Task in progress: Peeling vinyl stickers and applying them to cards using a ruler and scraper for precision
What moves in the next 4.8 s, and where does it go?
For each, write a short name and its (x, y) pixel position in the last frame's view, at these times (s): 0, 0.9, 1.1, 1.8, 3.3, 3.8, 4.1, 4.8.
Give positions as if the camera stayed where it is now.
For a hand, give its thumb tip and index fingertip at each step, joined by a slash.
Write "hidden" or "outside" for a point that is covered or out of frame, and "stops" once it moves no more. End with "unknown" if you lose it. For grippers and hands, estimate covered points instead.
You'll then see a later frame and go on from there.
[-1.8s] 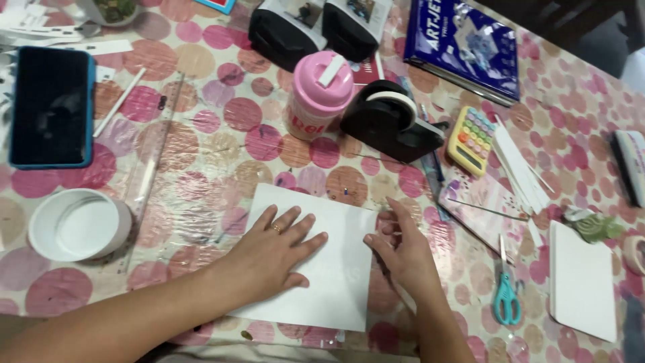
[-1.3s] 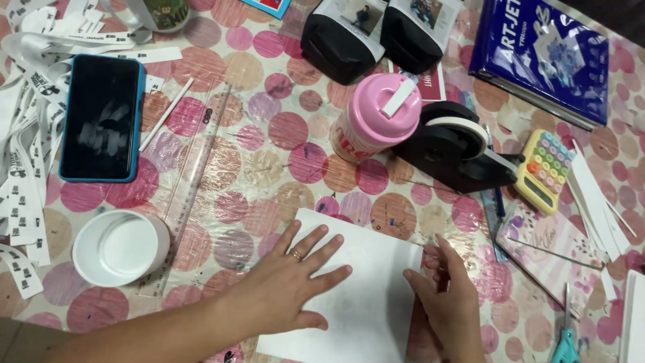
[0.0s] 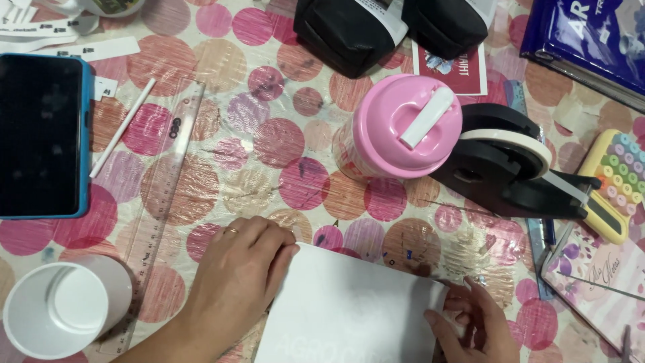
small piece of tape: hidden (470, 267) (471, 262) (474, 263) (474, 262) (486, 259) stops
left hand: (293, 248)/(290, 245) (289, 242)/(284, 237) (292, 245)/(286, 239) (292, 243)/(286, 238) (315, 320)/(326, 272) (306, 361)/(333, 282) (308, 361)/(335, 285) (308, 362)/(334, 287)
right hand: (430, 315)/(467, 279) (443, 298)/(471, 269) (448, 291)/(475, 264) (448, 289)/(478, 265) (452, 282)/(478, 262) (458, 285)/(480, 256) stops

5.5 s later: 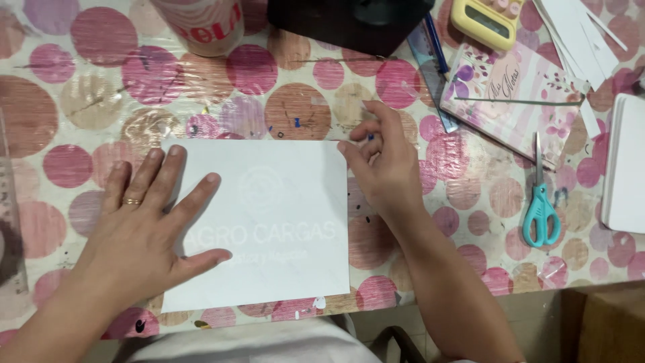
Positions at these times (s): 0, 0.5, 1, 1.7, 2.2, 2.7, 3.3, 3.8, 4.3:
small piece of tape: (365, 107) hidden hidden (259, 141) (258, 142) (256, 143) (255, 142) (258, 141) hidden
left hand: (223, 258)/(215, 175) (242, 242)/(226, 178) (250, 155)/(244, 139) (248, 146)/(245, 144) (251, 144)/(244, 142) (249, 145)/(243, 143) (243, 149)/(236, 148) (243, 148)/(239, 145) (256, 134)/(256, 107)
right hand: (345, 148)/(363, 109) (270, 210)/(271, 140) (272, 208)/(276, 128) (280, 148)/(270, 142) (267, 137)/(258, 123) (262, 145)/(262, 82) (267, 145)/(268, 132) (269, 153)/(274, 123) outside

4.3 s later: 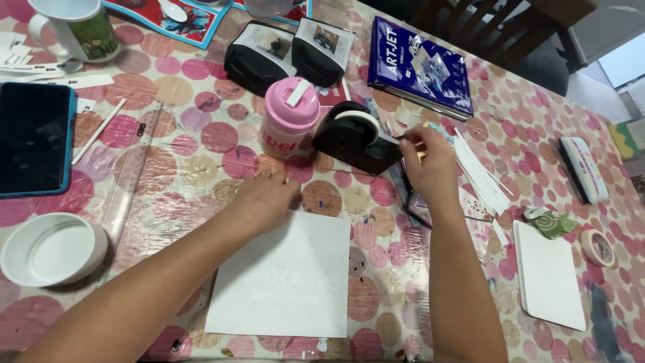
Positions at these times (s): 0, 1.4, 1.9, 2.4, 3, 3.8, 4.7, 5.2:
small piece of tape: (399, 138) hidden hidden (363, 268) (362, 269) (360, 269) (256, 240) (228, 244)
left hand: (291, 211)/(293, 194) (322, 261)/(342, 226) (224, 291)/(205, 236) (219, 293)/(206, 244) (215, 288)/(219, 258) (218, 289)/(221, 271) stops
right hand: (400, 144)/(406, 136) (377, 261)/(387, 232) (338, 293)/(363, 268) (339, 290)/(367, 268) (340, 292)/(365, 270) (338, 293)/(364, 270) (269, 250)/(258, 238) (234, 244)/(236, 229)

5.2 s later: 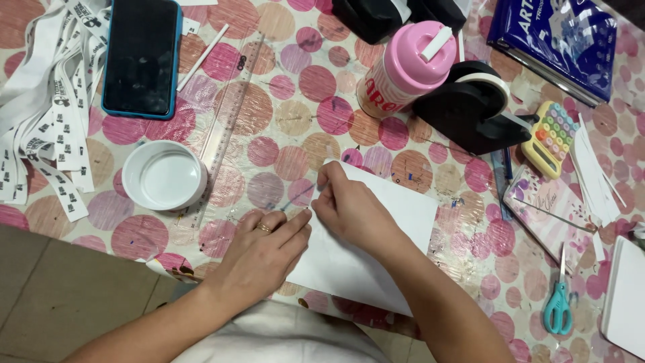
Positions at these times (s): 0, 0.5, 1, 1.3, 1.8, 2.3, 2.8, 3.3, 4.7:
left hand: (304, 245)/(307, 230) (295, 249)/(305, 230) (296, 246)/(301, 236) (312, 220)/(315, 217) (312, 206)/(309, 198) (319, 207)/(312, 173) (316, 206)/(315, 171) (306, 214)/(310, 189) (403, 135)/(430, 118)
right hand: (319, 203)/(323, 188) (331, 199)/(340, 187) (328, 165)/(331, 159) (332, 167)/(334, 162) (339, 166)/(340, 161) (341, 164)/(340, 158) (329, 167)/(339, 146) (321, 172)/(333, 147) (548, 138)/(556, 123)

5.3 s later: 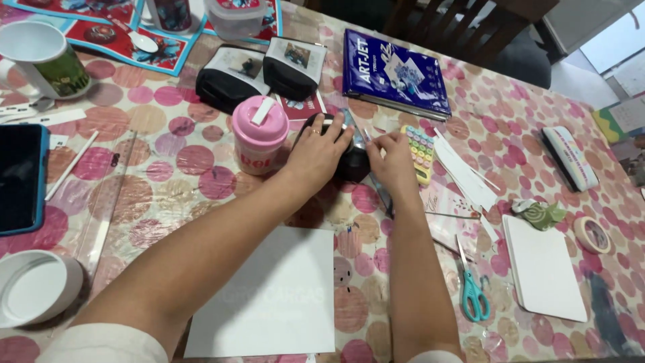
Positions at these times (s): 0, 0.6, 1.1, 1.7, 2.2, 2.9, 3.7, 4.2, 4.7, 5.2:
small piece of tape: (367, 136) (384, 155) (390, 234) (357, 270) (339, 214) (339, 216) (338, 215) (334, 271) (329, 281) (330, 281)
left hand: (336, 151)/(352, 130) (344, 157)/(362, 142) (314, 297)/(334, 263) (299, 350)/(304, 333) (297, 347)/(297, 342) (294, 346)/(297, 343) (293, 350)/(300, 345) (302, 311)/(319, 317) (300, 311)/(320, 313) (301, 318)/(321, 315)
right hand: (370, 145)/(371, 145) (382, 160)/(384, 162) (389, 251)/(391, 234) (362, 286)/(364, 266) (327, 237)/(337, 216) (329, 235)/(338, 219) (328, 236)/(336, 219) (343, 273)/(337, 262) (339, 281)/(337, 261) (335, 282)/(334, 261)

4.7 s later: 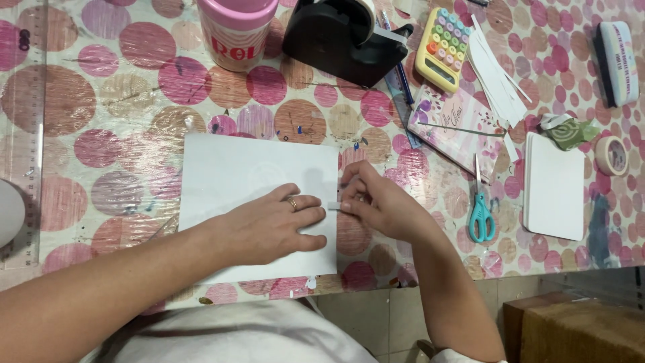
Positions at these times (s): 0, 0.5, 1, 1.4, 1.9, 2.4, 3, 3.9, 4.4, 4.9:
left hand: (302, 237)/(323, 239) (302, 243)/(324, 240) (311, 247)/(334, 234) (316, 243)/(340, 227) (314, 244)/(342, 230) (238, 265)/(253, 245) (179, 284)/(189, 273) (184, 279)/(184, 272) (195, 253)/(204, 227) (199, 243)/(196, 218)
right hand: (345, 207)/(344, 184) (341, 206)/(340, 184) (339, 203)/(343, 182) (337, 196)/(349, 179) (339, 194)/(355, 182) (272, 173)/(271, 157) (182, 152)/(173, 149) (173, 151)/(168, 144) (198, 190)/(178, 187) (188, 181)/(173, 177)

